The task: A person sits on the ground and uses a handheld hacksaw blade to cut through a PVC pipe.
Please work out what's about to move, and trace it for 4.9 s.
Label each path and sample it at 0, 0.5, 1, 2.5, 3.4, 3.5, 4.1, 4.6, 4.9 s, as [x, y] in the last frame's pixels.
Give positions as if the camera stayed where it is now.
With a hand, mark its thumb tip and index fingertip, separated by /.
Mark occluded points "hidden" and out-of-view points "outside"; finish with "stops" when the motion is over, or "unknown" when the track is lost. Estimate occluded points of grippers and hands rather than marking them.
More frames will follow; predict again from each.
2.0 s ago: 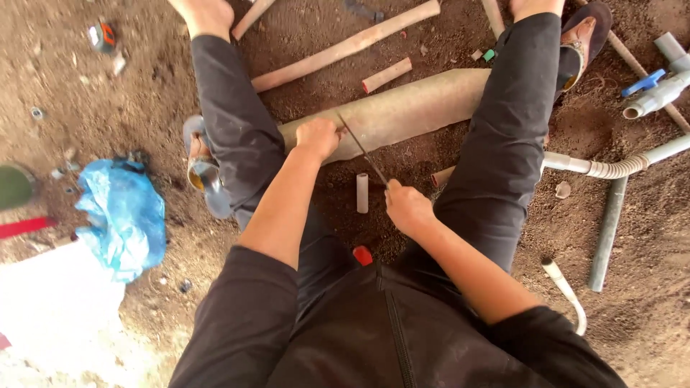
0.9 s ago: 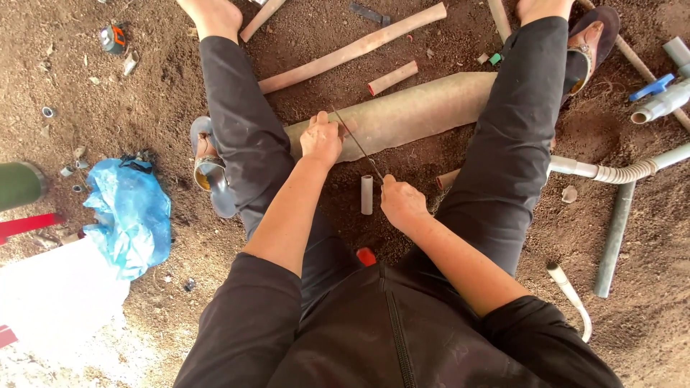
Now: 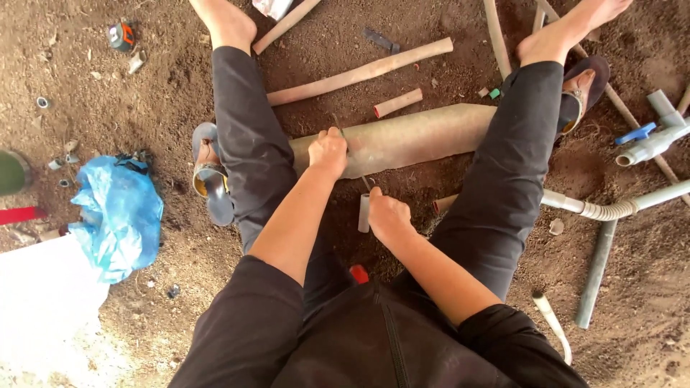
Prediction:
hacksaw blade: [354, 157] [353, 156] [359, 151] [315, 168] [383, 201] [404, 191] [372, 165] [398, 153] [374, 161]
short pink PVC pipe piece with red interior: [348, 147] [348, 149] [347, 148] [343, 210] [378, 220] [385, 219] [368, 202] [346, 154] [342, 148]
left hand: [337, 156]/[335, 149] [337, 155]/[335, 154] [343, 156]/[341, 155] [336, 206]/[340, 195] [386, 196]/[391, 192] [392, 200]/[398, 191] [366, 190]/[364, 161] [338, 163]/[338, 157] [342, 159]/[333, 155]
right hand: [379, 208]/[377, 194] [378, 196]/[381, 200] [378, 189]/[380, 191] [364, 245]/[360, 223] [416, 274]/[426, 271] [447, 252]/[456, 252] [357, 269]/[367, 228] [416, 216]/[412, 219] [398, 212]/[396, 218]

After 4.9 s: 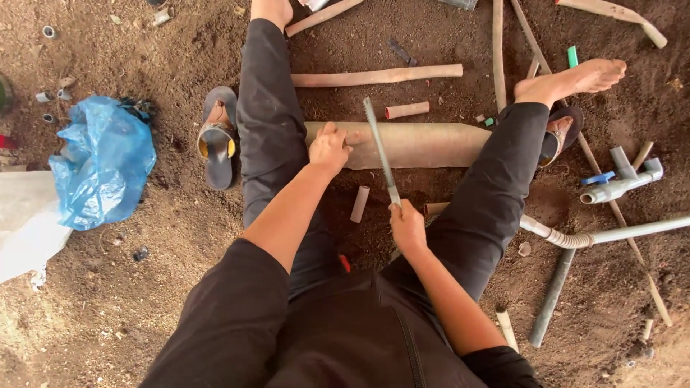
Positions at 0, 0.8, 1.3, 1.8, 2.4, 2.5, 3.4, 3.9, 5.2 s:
hacksaw blade: [382, 154] [367, 149] [359, 134] [370, 163] [369, 163] [362, 148] [367, 165] [371, 178] [349, 133]
right hand: [396, 206]/[392, 212] [386, 196]/[387, 205] [375, 182]/[376, 186] [386, 210]/[384, 210] [383, 206]/[383, 210] [381, 200]/[381, 202] [384, 212]/[384, 209] [388, 223]/[389, 217] [369, 187]/[370, 179]

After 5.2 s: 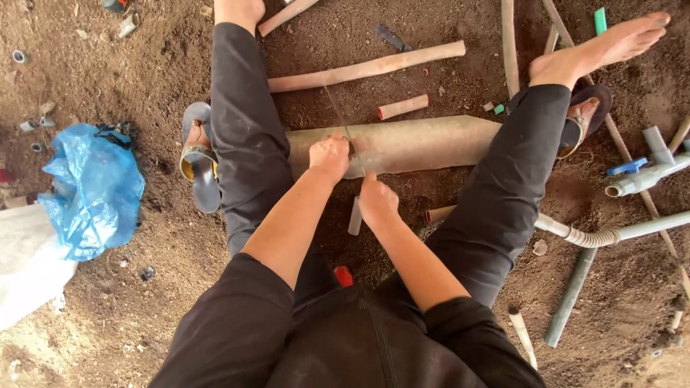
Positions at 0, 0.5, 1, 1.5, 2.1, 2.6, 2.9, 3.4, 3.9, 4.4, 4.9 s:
hacksaw blade: [347, 134] [349, 138] [351, 144] [355, 153] [398, 145] [367, 168] [361, 170] [348, 136] [350, 134] [349, 138] [353, 158]
right hand: [373, 192]/[373, 182] [372, 199]/[373, 192] [378, 200]/[376, 198] [383, 208]/[380, 205] [394, 194]/[396, 192] [386, 208]/[392, 214] [385, 214]/[388, 215] [374, 195]/[372, 191] [378, 193]/[374, 191] [375, 192]/[373, 186] [371, 202]/[372, 196]

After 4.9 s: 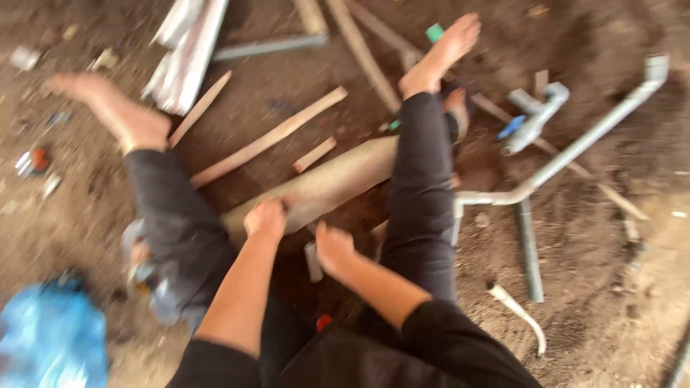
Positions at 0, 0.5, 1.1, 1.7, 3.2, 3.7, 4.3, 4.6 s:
hacksaw blade: [293, 207] [291, 211] [302, 217] [287, 216] [299, 200] [312, 208] [287, 191] [303, 207]
short pink PVC pipe piece with red interior: [286, 206] [282, 201] [271, 196] [270, 199] [290, 196] stops
left hand: [274, 209]/[274, 210] [276, 208]/[269, 213] [275, 198]/[268, 193] [262, 208]/[260, 207] [287, 203]/[284, 202] stops
right hand: [325, 238]/[325, 232] [319, 240]/[321, 238] [372, 168]/[373, 166] [415, 35]/[417, 29] [333, 224]/[336, 234] [348, 239]/[348, 240] [327, 227]/[326, 230] [338, 244]/[336, 244]

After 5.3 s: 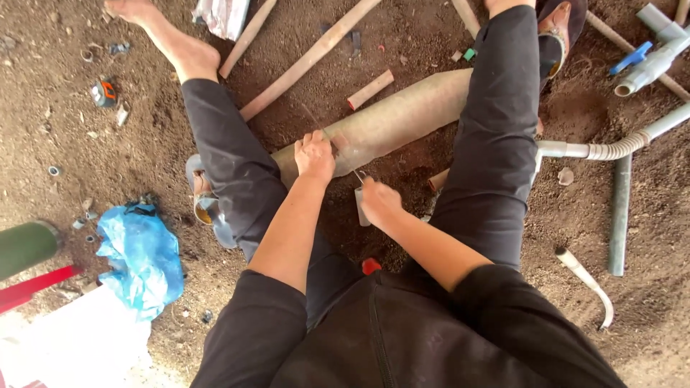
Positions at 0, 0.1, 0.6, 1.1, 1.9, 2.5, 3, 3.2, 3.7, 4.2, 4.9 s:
hacksaw blade: [336, 147] [325, 135] [325, 138] [355, 155] [348, 159] [342, 150] [341, 151] [354, 168] [360, 172] [355, 166] [387, 169]
left hand: [324, 152]/[325, 152] [323, 151]/[324, 151] [326, 153]/[325, 152] [334, 156]/[328, 151] [332, 153]/[331, 150] [330, 151]/[333, 151] [330, 155]/[335, 156] [329, 155]/[334, 157] [330, 152]/[334, 156] [326, 153]/[331, 156] [341, 155]/[334, 149]
right hand: [370, 195]/[369, 194] [365, 184]/[363, 186] [357, 178]/[360, 181] [376, 187]/[383, 194] [373, 194]/[374, 196] [370, 190]/[369, 189] [368, 189]/[370, 191] [380, 208]/[384, 211] [387, 215]/[391, 213] [383, 208]/[385, 205] [409, 226]/[417, 237]

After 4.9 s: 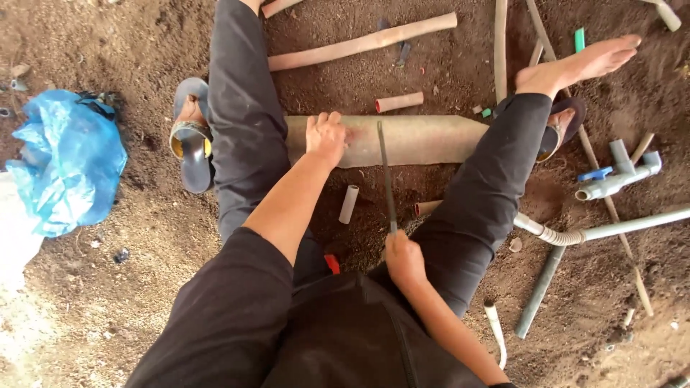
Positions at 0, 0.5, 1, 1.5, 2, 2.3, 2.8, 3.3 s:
hacksaw blade: [387, 178] [440, 84] [484, 140] [459, 152] [526, 171] [599, 180] [505, 152] [516, 140]
short pink PVC pipe piece with red interior: [348, 136] [374, 191] [403, 270] [392, 299] [402, 290] [408, 295] [403, 274] [419, 237]
left hand: [343, 147]/[339, 140] [374, 206]/[366, 184] [402, 296]/[404, 259] [392, 339]/[409, 297] [402, 318]/[401, 292] [408, 324]/[395, 312] [388, 295]/[385, 272] [193, 138]/[175, 123]
right hand: [389, 237]/[392, 249] [407, 195]/[402, 195] [390, 282]/[406, 246] [377, 302]/[392, 274] [384, 298]/[402, 274] [390, 297]/[406, 279] [399, 276]/[408, 254] [420, 241]/[425, 223]

